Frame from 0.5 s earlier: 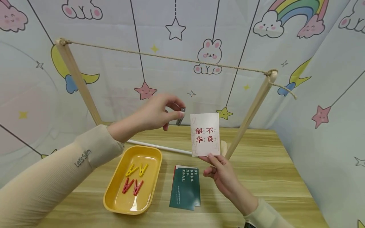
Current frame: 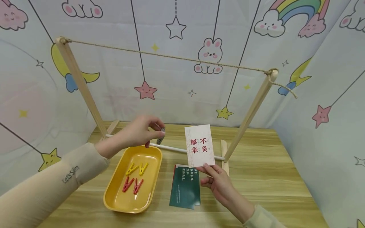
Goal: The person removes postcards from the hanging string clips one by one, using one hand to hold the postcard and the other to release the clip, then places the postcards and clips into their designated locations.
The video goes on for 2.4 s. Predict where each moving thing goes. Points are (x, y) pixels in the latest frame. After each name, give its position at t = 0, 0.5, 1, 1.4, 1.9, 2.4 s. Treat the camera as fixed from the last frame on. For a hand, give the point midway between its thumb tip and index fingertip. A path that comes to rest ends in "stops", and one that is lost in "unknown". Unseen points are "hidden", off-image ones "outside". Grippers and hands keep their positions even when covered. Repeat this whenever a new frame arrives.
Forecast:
white postcard with red characters: (200, 146) (195, 158) (192, 169) (193, 174) (190, 181) hidden
gray clothespin: (161, 136) (146, 163) (134, 186) (128, 196) (127, 200) hidden
left hand: (162, 133) (148, 156) (137, 179) (130, 188) (129, 190) unknown
right hand: (199, 163) (195, 174) (193, 184) (192, 189) (189, 196) unknown

